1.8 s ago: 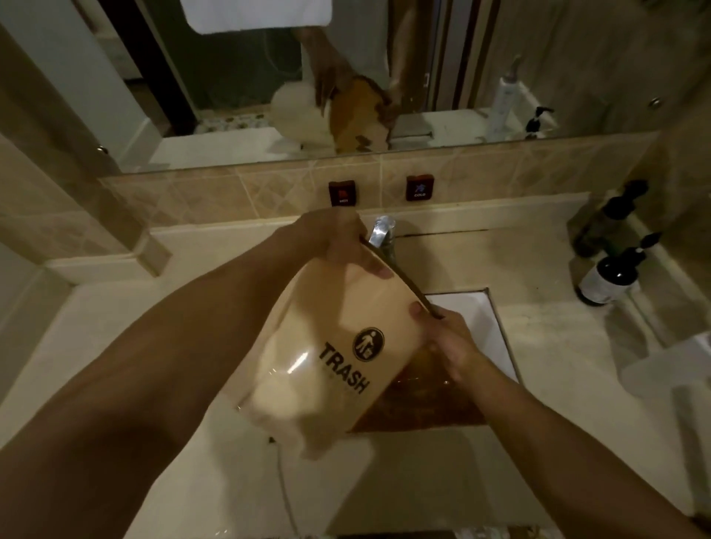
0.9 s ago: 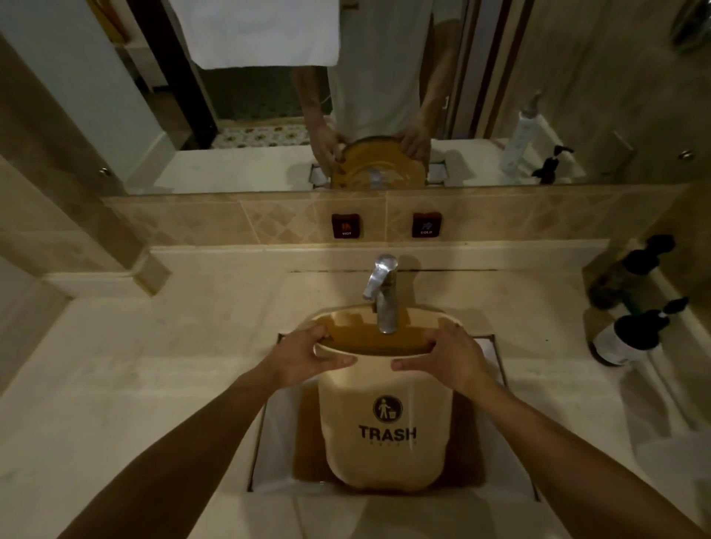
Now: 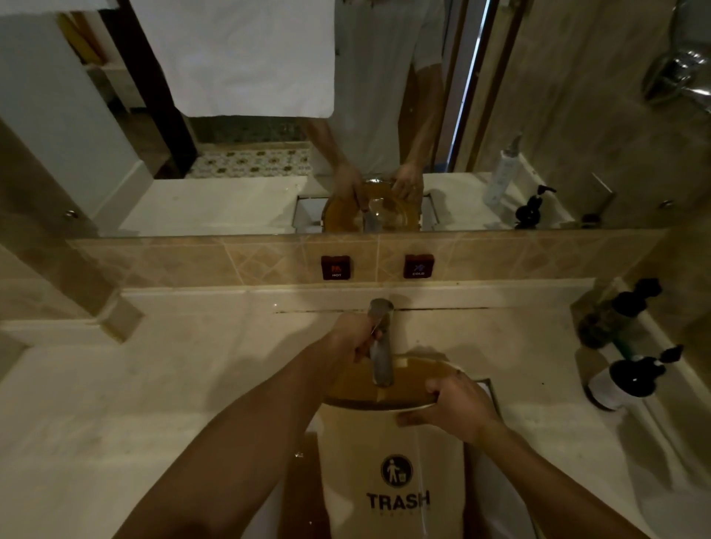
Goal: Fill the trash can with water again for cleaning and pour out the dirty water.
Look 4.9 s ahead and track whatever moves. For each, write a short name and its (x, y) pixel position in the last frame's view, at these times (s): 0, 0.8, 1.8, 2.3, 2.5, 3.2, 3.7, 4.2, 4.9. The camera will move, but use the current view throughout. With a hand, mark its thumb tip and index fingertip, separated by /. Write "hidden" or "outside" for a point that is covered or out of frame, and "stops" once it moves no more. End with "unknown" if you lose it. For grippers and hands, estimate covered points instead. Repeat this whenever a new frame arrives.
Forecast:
left hand: (377, 316)/(378, 339) (362, 429)/(336, 406) (362, 427)/(336, 404) (357, 424)/(332, 407) (357, 424)/(333, 406) stops

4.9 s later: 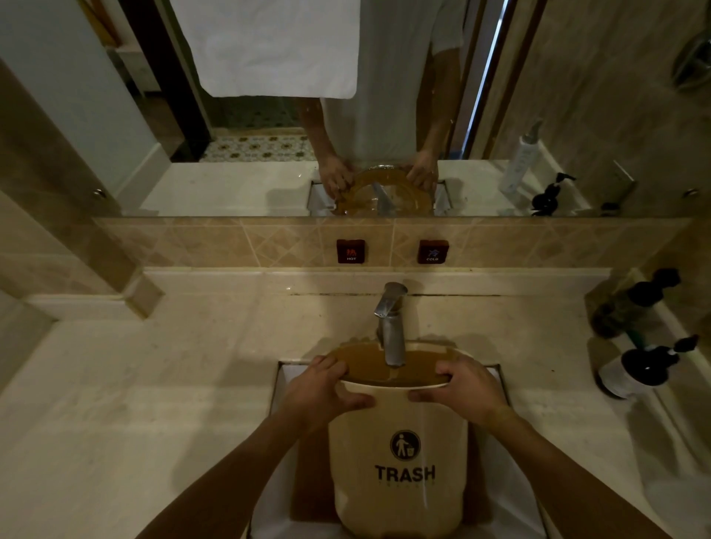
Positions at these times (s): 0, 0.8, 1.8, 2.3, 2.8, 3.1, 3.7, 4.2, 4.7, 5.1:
beige plastic trash can: (399, 439) (400, 438) (398, 438) (350, 442) (279, 492) (304, 524) outside (439, 508) (484, 511) (447, 494)
left hand: (372, 401)/(351, 382) (382, 306)/(387, 311) (380, 325)/(376, 335) (383, 386)/(346, 376) (310, 431)/(257, 406) (271, 507)/(239, 453) outside/(348, 502) (382, 528)/(367, 477) (397, 492)/(381, 466) (385, 491)/(369, 453)
right hand: (407, 395)/(440, 392) (406, 396)/(432, 387) (406, 394)/(427, 386) (395, 398)/(415, 401) (326, 432)/(352, 419) (311, 476)/(370, 459) (371, 538)/(443, 507) (399, 522)/(453, 459) (398, 496)/(442, 436) (424, 510)/(477, 456)

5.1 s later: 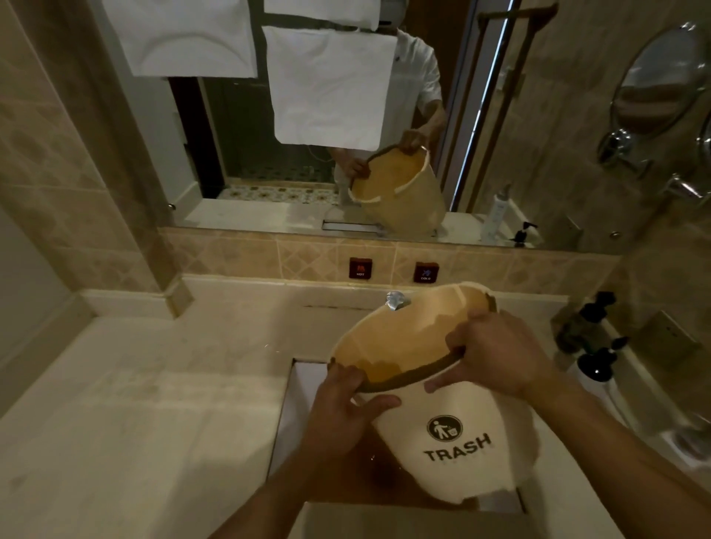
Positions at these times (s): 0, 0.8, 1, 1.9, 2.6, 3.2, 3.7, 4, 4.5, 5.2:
beige plastic trash can: (439, 395) (392, 405) (377, 408) (383, 412) (386, 405) (389, 410) (368, 402) (349, 409) (342, 401) (322, 389)
left hand: (396, 397)/(382, 385) (388, 385)/(353, 379) (386, 371)/(350, 365) (374, 379)/(338, 378) (379, 382)/(348, 376) (377, 400)/(345, 392) (389, 362)/(368, 336) (281, 354)/(262, 350) (263, 364)/(263, 368) (216, 314)/(217, 312)
right hand: (425, 389)/(459, 366) (425, 401)/(455, 397) (421, 391)/(449, 390) (413, 390)/(444, 387) (415, 397)/(447, 396) (415, 410)/(441, 405) (392, 372)/(416, 382) (389, 363)/(419, 386) (411, 357)/(425, 391) (410, 355)/(395, 367)

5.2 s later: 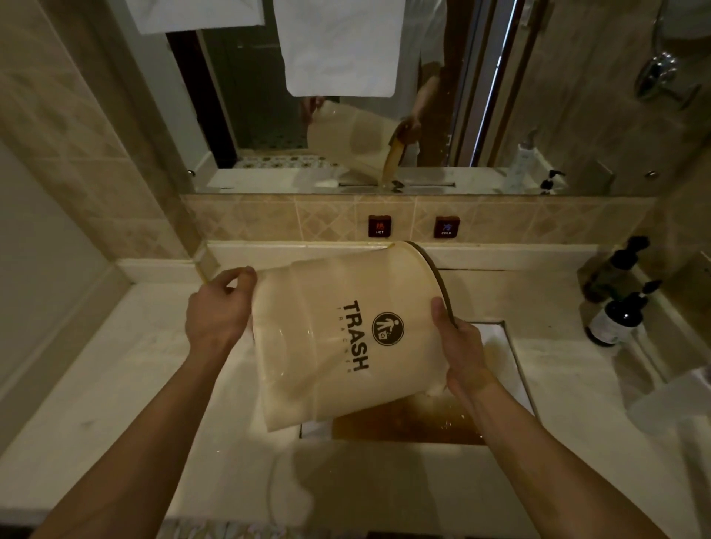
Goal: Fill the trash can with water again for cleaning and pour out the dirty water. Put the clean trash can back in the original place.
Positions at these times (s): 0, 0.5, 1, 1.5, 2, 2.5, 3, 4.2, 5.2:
beige plastic trash can: (350, 333) (341, 300) (342, 309) (338, 303) (336, 290) (358, 271) (365, 252) (176, 285) (161, 247)
left hand: (245, 265)/(246, 266) (267, 194)/(267, 194) (271, 204)/(273, 205) (243, 304)/(259, 327) (210, 284)/(258, 289) (221, 256)/(261, 244) (248, 257)/(286, 246) (136, 269)/(126, 251) (111, 271)/(116, 280)
right hand: (434, 299)/(419, 313) (446, 293)/(424, 300) (446, 302)/(421, 312) (353, 310)/(375, 303) (331, 366)/(349, 364) (382, 332)/(380, 332) (407, 311)/(405, 322) (175, 299)/(181, 286) (185, 221)/(207, 242)

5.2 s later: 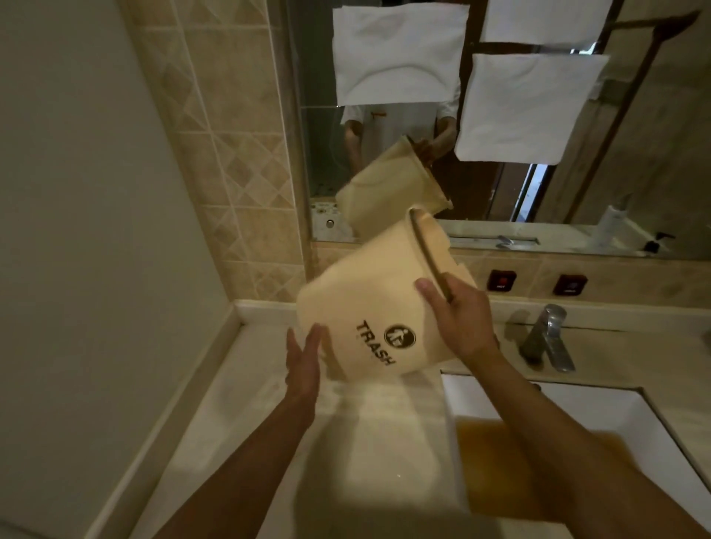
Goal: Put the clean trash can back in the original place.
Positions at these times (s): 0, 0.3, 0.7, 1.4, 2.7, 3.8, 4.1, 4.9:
beige plastic trash can: (383, 300) (380, 272) (351, 267) (387, 330) (383, 363) (386, 369) stops
left hand: (318, 320)/(289, 326) (286, 337)/(316, 344) (270, 284)/(302, 271) (312, 289)/(342, 296) (306, 316)/(323, 316) (340, 347)/(326, 318) (370, 373)/(337, 321) (350, 356)/(321, 308)
right hand: (422, 277)/(425, 297) (471, 264)/(457, 265) (448, 299)/(452, 282) (468, 319)/(441, 333) (458, 335)/(457, 327) (445, 355)/(454, 322) (427, 368)/(438, 323) (436, 368)/(454, 328)

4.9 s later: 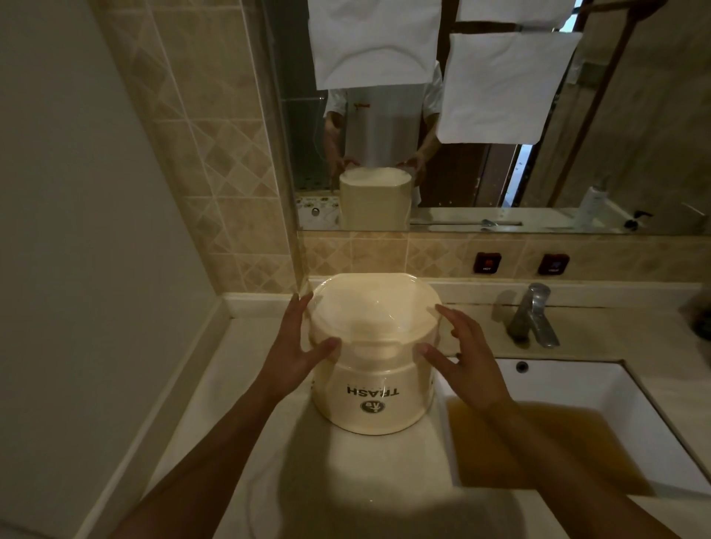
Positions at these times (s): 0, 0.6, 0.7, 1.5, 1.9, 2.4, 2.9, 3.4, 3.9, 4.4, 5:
beige plastic trash can: (374, 351) (373, 351) (373, 351) (374, 346) (386, 334) (400, 325) (395, 356) outside outside outside outside
left hand: (338, 337)/(308, 292) (322, 332)/(296, 297) (321, 332)/(297, 297) (305, 303)/(314, 314) (316, 289)/(327, 305) (318, 288)/(335, 297) (320, 331)/(308, 304) outside/(320, 436) outside outside unknown
right hand: (424, 345)/(440, 306) (430, 340)/(449, 302) (430, 340)/(449, 301) (442, 314)/(436, 324) (460, 303)/(445, 309) (471, 308)/(451, 307) (478, 372)/(475, 319) (694, 469)/(600, 416) outside/(696, 535) outside outside

